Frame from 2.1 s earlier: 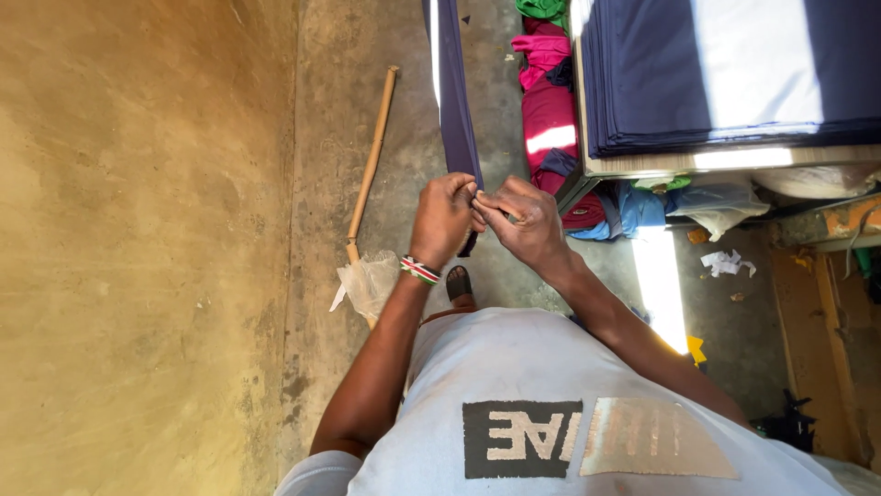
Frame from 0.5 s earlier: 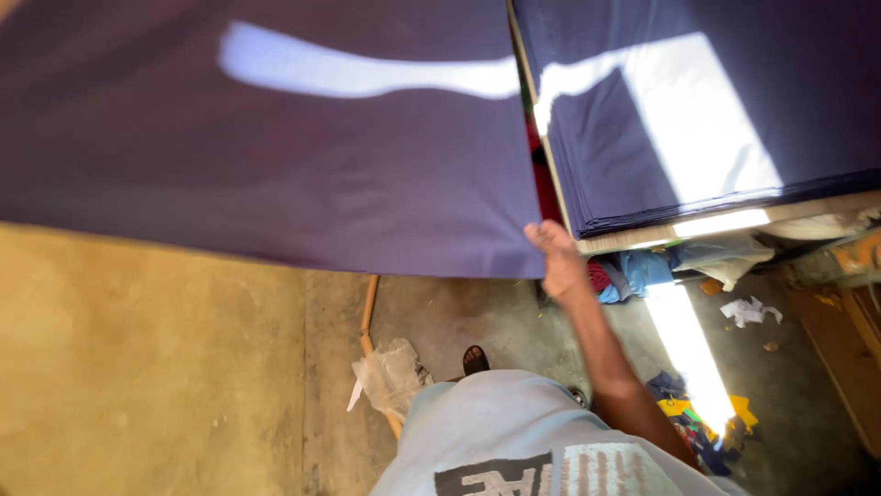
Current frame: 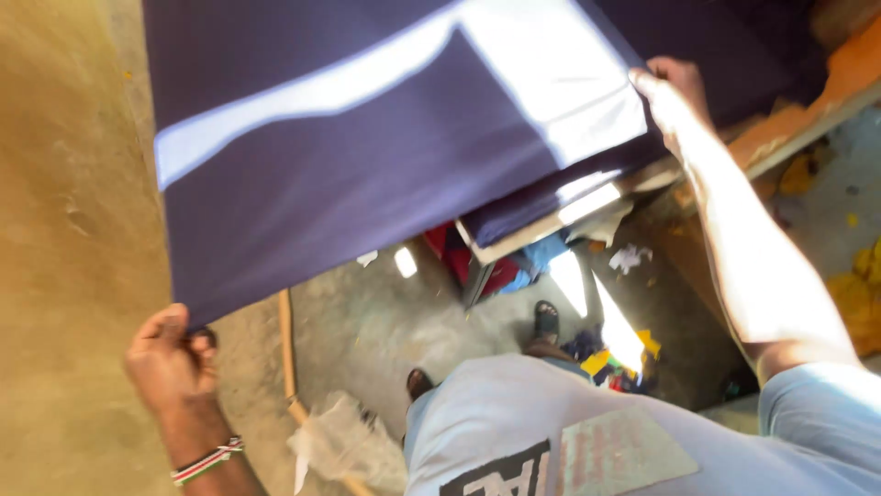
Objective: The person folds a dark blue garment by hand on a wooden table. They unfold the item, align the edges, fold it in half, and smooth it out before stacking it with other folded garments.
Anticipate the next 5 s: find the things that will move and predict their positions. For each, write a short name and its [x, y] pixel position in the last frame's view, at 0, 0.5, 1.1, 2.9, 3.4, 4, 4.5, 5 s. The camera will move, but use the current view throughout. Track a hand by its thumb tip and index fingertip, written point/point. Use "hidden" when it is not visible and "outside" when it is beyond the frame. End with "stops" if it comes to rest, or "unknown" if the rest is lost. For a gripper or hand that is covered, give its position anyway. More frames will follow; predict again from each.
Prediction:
dark blue fabric sheet: [372, 117] [502, 42] [522, 59] [513, 114] [513, 111] [535, 94] [548, 66] [539, 44]
left hand: [178, 310]/[176, 312] [406, 192]/[413, 192] [444, 181]/[446, 183] [469, 203]/[466, 209] [471, 207]/[469, 211] [524, 153]/[496, 128] [520, 159]/[490, 137] [493, 157]/[465, 139]
right hand: [629, 76]/[638, 85] [705, 43]/[710, 50] [727, 38]/[733, 39] unknown

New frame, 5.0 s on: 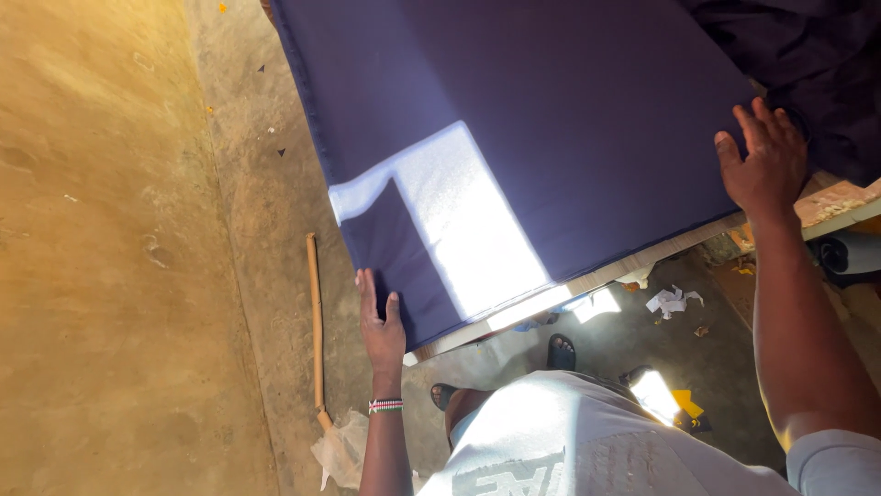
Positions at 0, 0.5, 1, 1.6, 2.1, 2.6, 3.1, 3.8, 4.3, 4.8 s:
left hand: [392, 294]/[368, 272] [384, 314]/[380, 303] [385, 322]/[380, 305] [386, 324]/[378, 302] [384, 324]/[374, 300] [372, 325]/[364, 301] [383, 321]/[364, 301] [372, 323]/[347, 300] [383, 324]/[356, 291] [388, 316]/[361, 289]
right hand: [723, 136]/[738, 108] [724, 139]/[738, 111] [725, 142]/[739, 114] [731, 141]/[745, 113] [729, 139]/[740, 115] [627, 172]/[632, 146] [366, 353]/[357, 327] [332, 325]/[327, 296] stops

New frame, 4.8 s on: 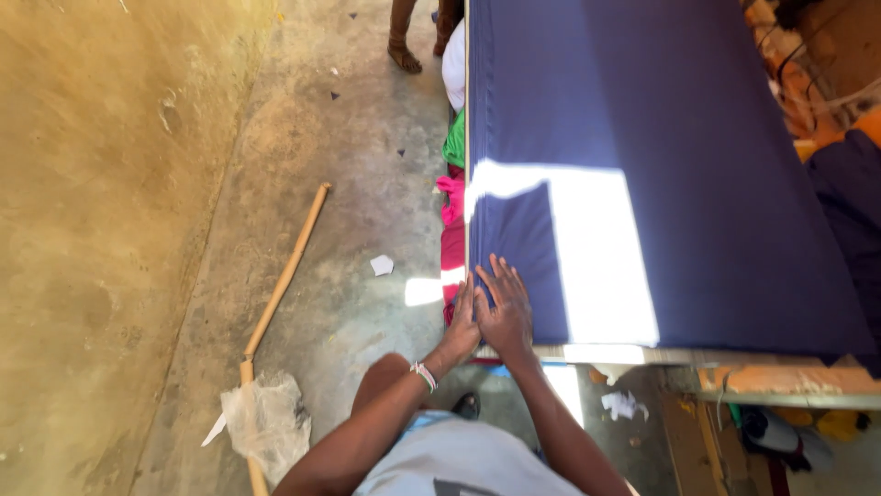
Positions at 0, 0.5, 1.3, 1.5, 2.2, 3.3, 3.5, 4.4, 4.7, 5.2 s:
left hand: [498, 309]/[474, 272] [489, 312]/[472, 274] [320, 434]/[316, 437] [332, 427]/[330, 429] [347, 390]/[347, 392] [328, 404]/[335, 409] [326, 406]/[332, 410] [303, 421]/[309, 426] [313, 414]/[312, 424] [301, 363]/[300, 365]
right hand: [476, 288]/[476, 267] [473, 292]/[472, 275] [471, 308]/[464, 292] [471, 308]/[464, 293] [464, 303]/[457, 292] [465, 304]/[455, 292] [465, 305]/[456, 292] [352, 398]/[349, 385] [381, 418]/[381, 411] [406, 417]/[411, 412]

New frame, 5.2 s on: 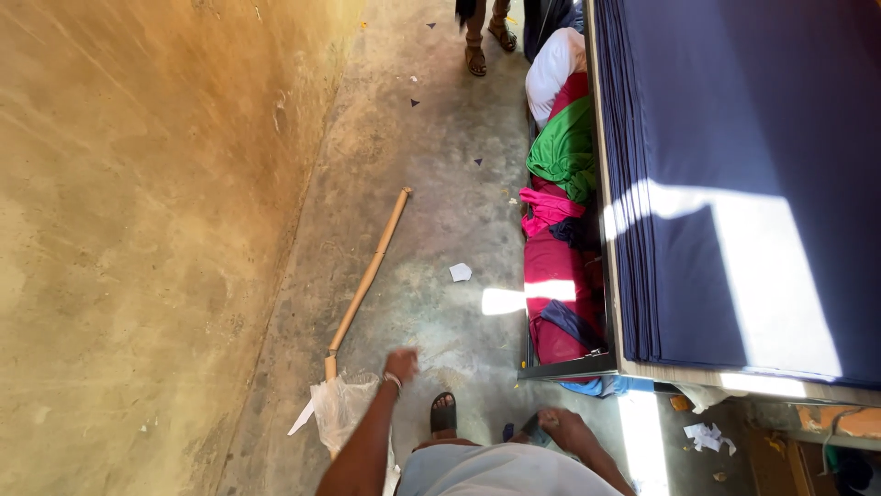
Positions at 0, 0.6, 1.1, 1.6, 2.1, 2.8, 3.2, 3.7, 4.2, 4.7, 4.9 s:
dark blue fabric sheet: hidden [473, 134] [501, 204] [473, 260] [549, 350] [540, 353] [546, 347] [556, 246] [571, 316] [549, 306] [532, 281]
left hand: [419, 355]/[419, 357] [428, 78]/[447, 64] [468, 328]/[468, 323] [504, 397]/[498, 406] [478, 428]/[476, 435] [420, 390]/[416, 400] [470, 371]/[459, 363] [520, 402]/[520, 398] [233, 381]/[244, 385] [352, 403]/[358, 392] [528, 431]/[522, 428]
right hand: [540, 417]/[540, 413] [587, 86]/[559, 108] [489, 328]/[488, 320] [515, 396]/[515, 406] outside outside outside [547, 448]/[557, 441] outside [708, 470]/[707, 457] [568, 479]/[565, 473]

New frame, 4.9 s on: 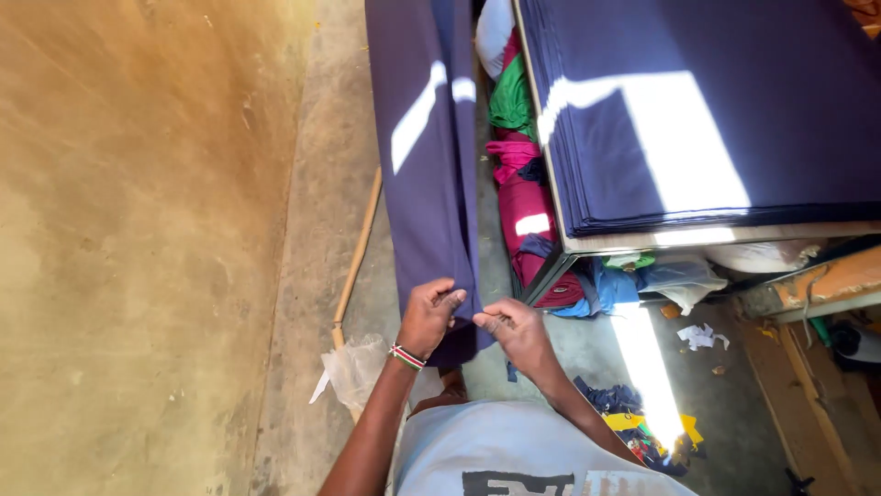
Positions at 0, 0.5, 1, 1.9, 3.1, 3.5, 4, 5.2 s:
dark blue fabric sheet: [429, 158] [433, 165] [445, 153] [435, 186] [465, 187] [456, 178] [438, 172] [318, 73]
left hand: [456, 288]/[453, 288] [353, 250]/[358, 249] [449, 259]/[454, 262] [457, 275]/[463, 279] [462, 258]/[474, 253] [466, 253]/[467, 258] [426, 251]/[426, 258] unknown
right hand: [487, 312]/[487, 310] [541, 270]/[543, 273] [459, 276]/[461, 267] [462, 287]/[462, 279] [471, 265]/[473, 263] [463, 273]/[465, 276] [476, 330]/[473, 320] [513, 194]/[518, 200]

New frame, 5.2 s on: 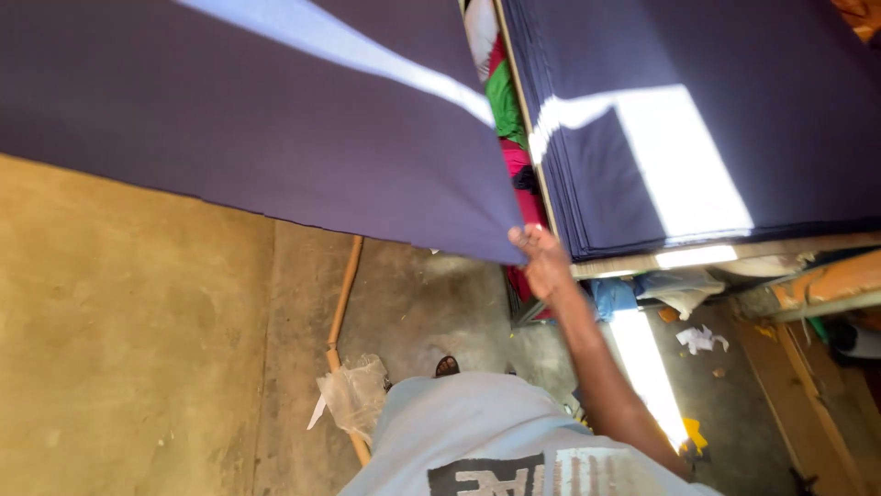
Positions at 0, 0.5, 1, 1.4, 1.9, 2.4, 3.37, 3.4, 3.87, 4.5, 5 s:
dark blue fabric sheet: [289, 110] [567, 75] [697, 71] [711, 68] [698, 69] [699, 103] [698, 103] [698, 103] [695, 108] [714, 99] [730, 109]
right hand: [509, 227]/[515, 233] [844, 130]/[845, 120] outside outside outside outside outside outside outside outside outside

